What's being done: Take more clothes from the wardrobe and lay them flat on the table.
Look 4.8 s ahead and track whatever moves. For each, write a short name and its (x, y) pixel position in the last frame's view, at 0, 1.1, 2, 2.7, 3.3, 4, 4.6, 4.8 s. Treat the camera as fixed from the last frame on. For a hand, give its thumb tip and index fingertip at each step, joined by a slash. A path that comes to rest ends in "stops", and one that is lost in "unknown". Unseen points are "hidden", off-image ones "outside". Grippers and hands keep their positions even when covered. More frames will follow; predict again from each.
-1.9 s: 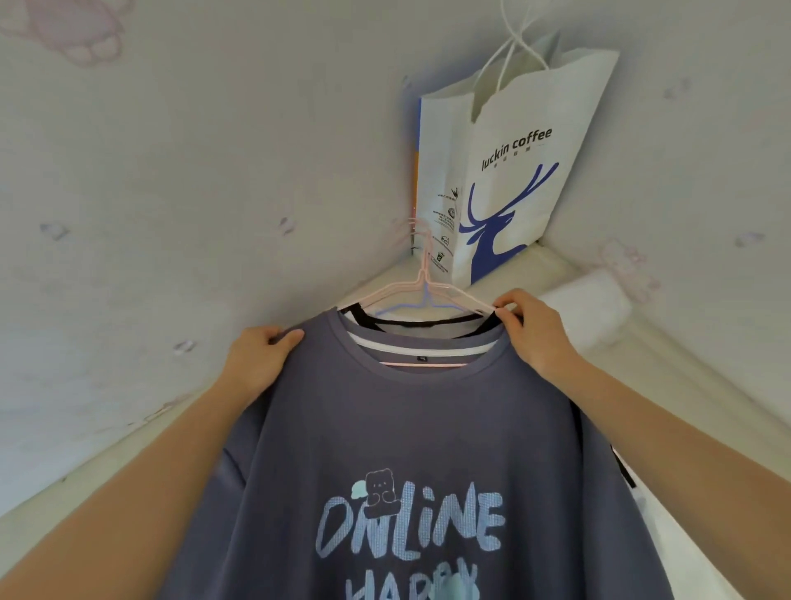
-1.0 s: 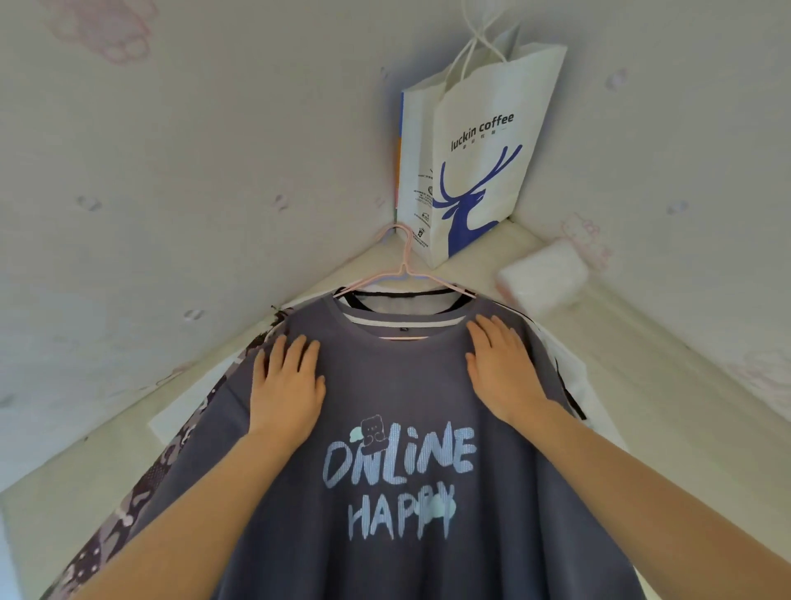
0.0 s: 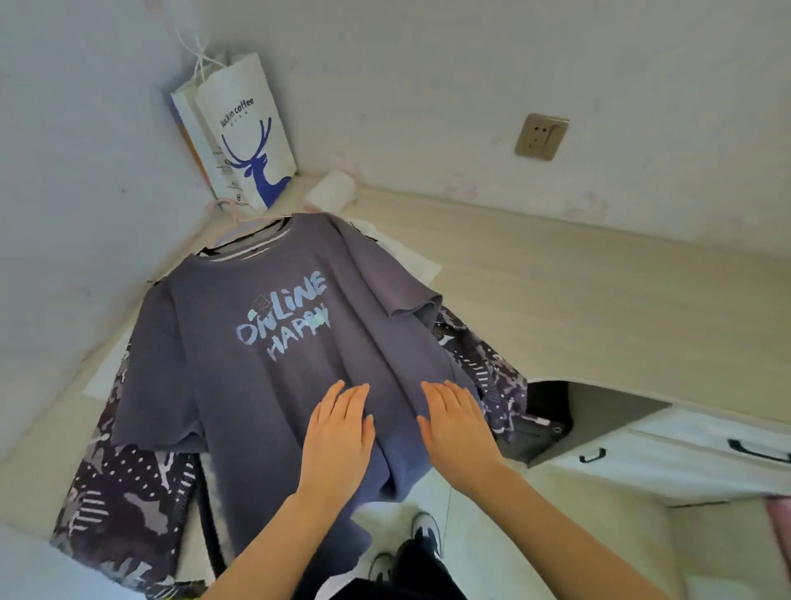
left hand: (369, 419)/(364, 395) outside outside outside outside outside outside outside
right hand: (422, 436)/(430, 399) outside outside outside outside unknown

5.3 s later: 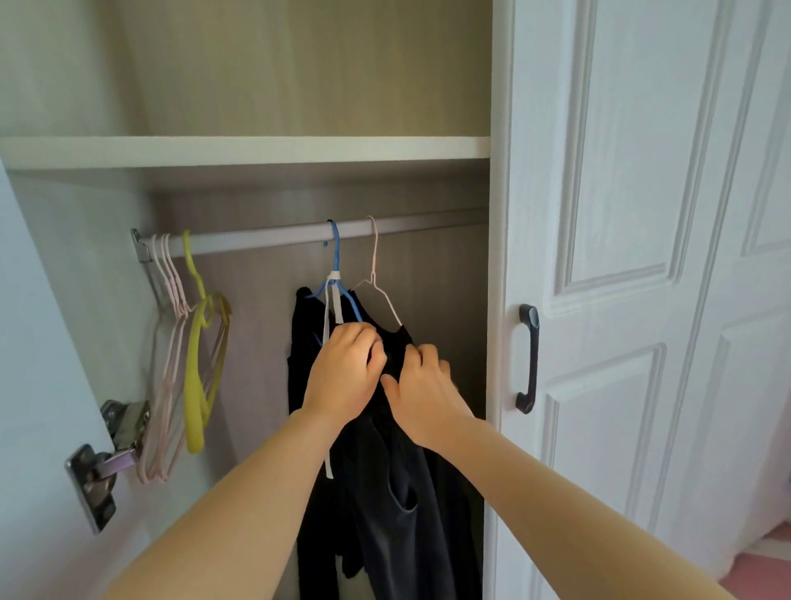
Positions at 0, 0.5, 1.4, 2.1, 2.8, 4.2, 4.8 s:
black drawstring pants on blue hanger: (383, 495) (368, 473) (332, 463) (330, 487) outside hidden hidden
black sweatshirt on pink hanger: (445, 495) (403, 444) (359, 412) (445, 496) hidden hidden hidden
left hand: (378, 342)/(380, 343) (363, 313)/(347, 301) (346, 284)/(350, 287) (349, 277)/(353, 281) (340, 388)/(357, 389) unknown
right hand: (386, 374)/(405, 351) (383, 331)/(395, 312) (387, 296)/(372, 282) (439, 321)/(417, 312) (512, 502)/(454, 452) unknown

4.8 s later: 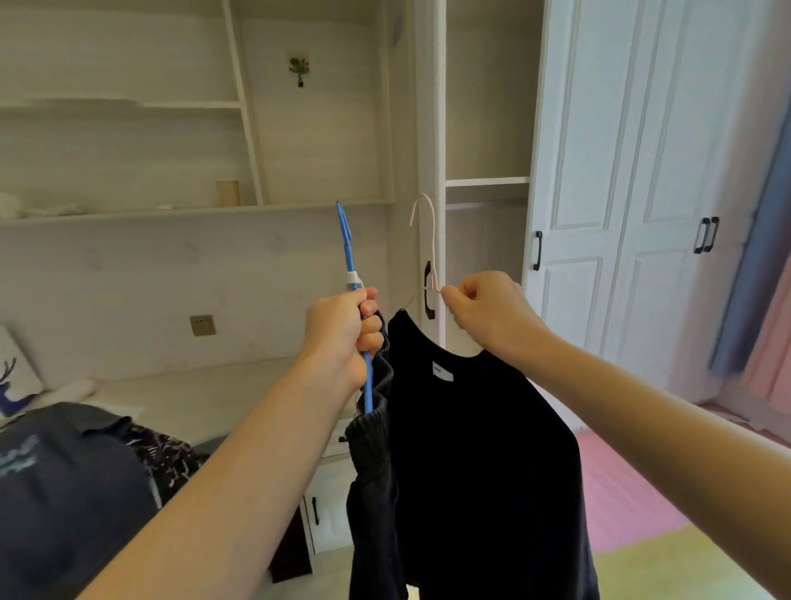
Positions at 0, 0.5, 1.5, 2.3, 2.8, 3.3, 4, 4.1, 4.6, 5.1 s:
black drawstring pants on blue hanger: (373, 526) (334, 528) (330, 515) (210, 547) (121, 583) (89, 565) (37, 521) (33, 511) (9, 482) (28, 485)
black sweatshirt on pink hanger: (482, 495) (422, 467) (314, 391) (150, 402) (42, 415) outside outside outside outside outside
left hand: (367, 296)/(378, 296) (302, 308)/(323, 308) (265, 320)/(276, 327) (125, 372)/(122, 350) outside outside outside outside outside outside
right hand: (448, 286)/(461, 313) (356, 293)/(376, 323) (273, 331)/(273, 348) (136, 371)/(141, 383) (29, 385)/(30, 395) outside/(7, 372) (47, 330)/(57, 338) (42, 326)/(50, 333) (0, 311)/(11, 316) outside/(4, 333)

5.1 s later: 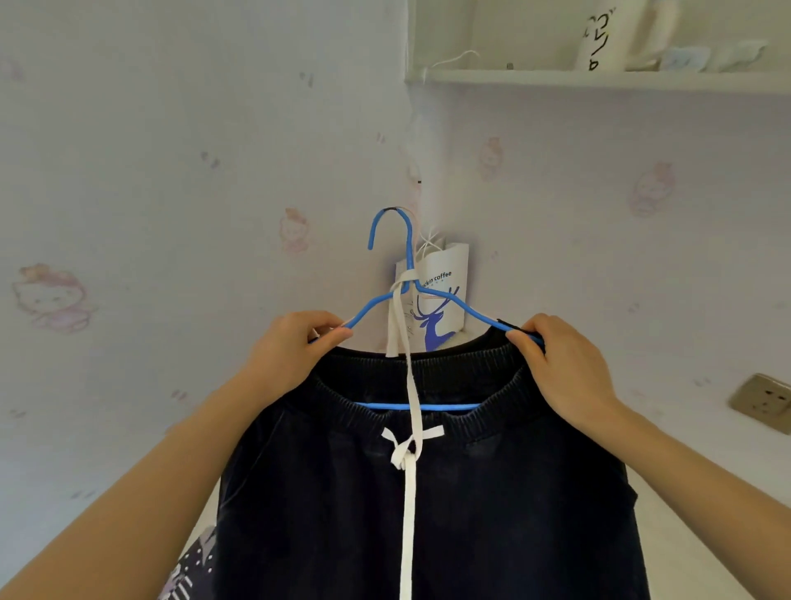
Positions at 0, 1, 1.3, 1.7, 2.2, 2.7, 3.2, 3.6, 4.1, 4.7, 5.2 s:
black drawstring pants on blue hanger: (426, 526) (419, 525) (413, 493) (412, 499) (414, 509) (400, 549) stops
black sweatshirt on pink hanger: (470, 346) hidden hidden hidden hidden hidden hidden hidden hidden outside hidden
left hand: (348, 327)/(347, 334) (339, 359)/(332, 370) (344, 340)/(333, 350) (349, 359)/(338, 368) (346, 373)/(331, 378) (369, 413)/(359, 392) (399, 526)/(393, 502) outside/(398, 592) outside unknown
right hand: (512, 329)/(519, 341) (460, 349)/(467, 359) (450, 337)/(455, 345) (446, 358)/(453, 366) (445, 369)/(454, 370) (456, 419)/(462, 396) (453, 530)/(463, 494) outside outside unknown

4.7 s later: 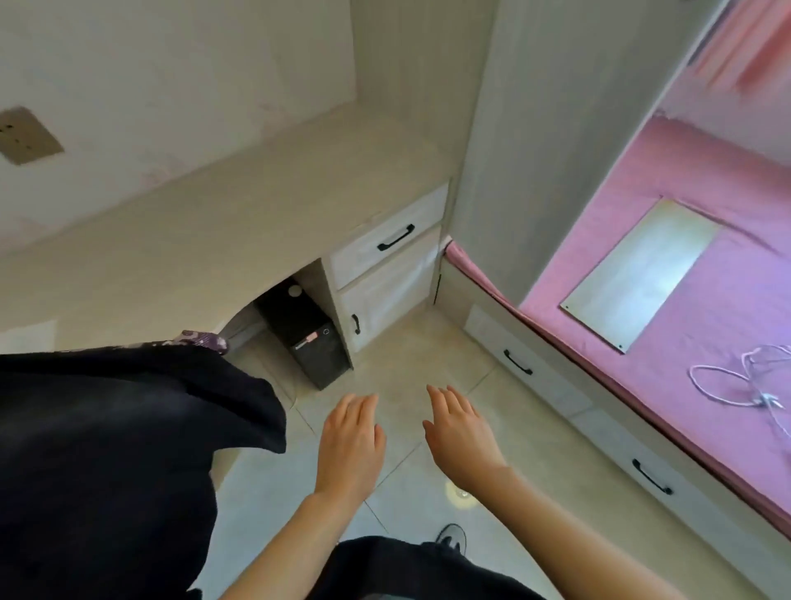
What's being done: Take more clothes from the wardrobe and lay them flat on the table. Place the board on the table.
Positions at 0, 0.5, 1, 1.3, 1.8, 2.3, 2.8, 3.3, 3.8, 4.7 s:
long wooden board: (643, 272) (643, 272) (643, 272) (643, 272) (643, 272) (643, 272) (638, 269) (630, 278) (626, 287) (615, 296)
left hand: (377, 424)/(374, 396) (561, 431)/(569, 396) (618, 344)/(627, 322) (639, 289)/(644, 272) (655, 257)/(655, 247) (621, 269)/(614, 260) (587, 285)/(581, 277) (584, 288)/(574, 278) (573, 304)/(564, 295) (582, 292)/(575, 281)
right hand: (423, 417)/(432, 380) (612, 454)/(631, 420) (675, 388)/(695, 372) (695, 341)/(708, 329) (712, 301)/(722, 290) (694, 301)/(692, 299) (655, 305)/(653, 313) (646, 315)/(651, 311) (640, 335)/(645, 331) (639, 309)/(634, 320)

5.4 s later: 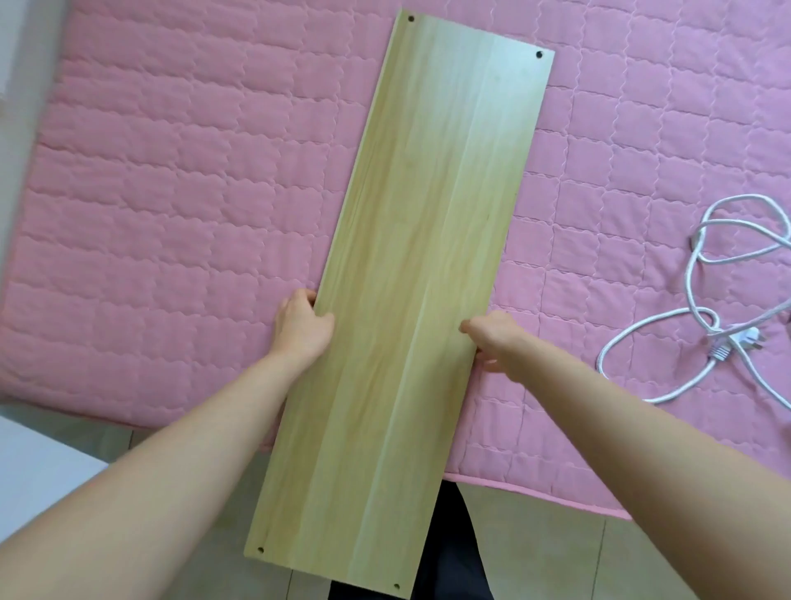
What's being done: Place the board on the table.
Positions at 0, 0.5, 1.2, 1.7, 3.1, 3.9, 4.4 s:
long wooden board: (405, 303) (406, 300) (423, 335) (469, 333) hidden hidden hidden
left hand: (323, 315)/(316, 300) (356, 283)/(333, 270) (348, 335)/(344, 291) (416, 365)/(410, 323) unknown
right hand: (468, 330)/(468, 334) (451, 316)/(474, 309) (473, 297)/(451, 263) (497, 243)/(436, 230) unknown

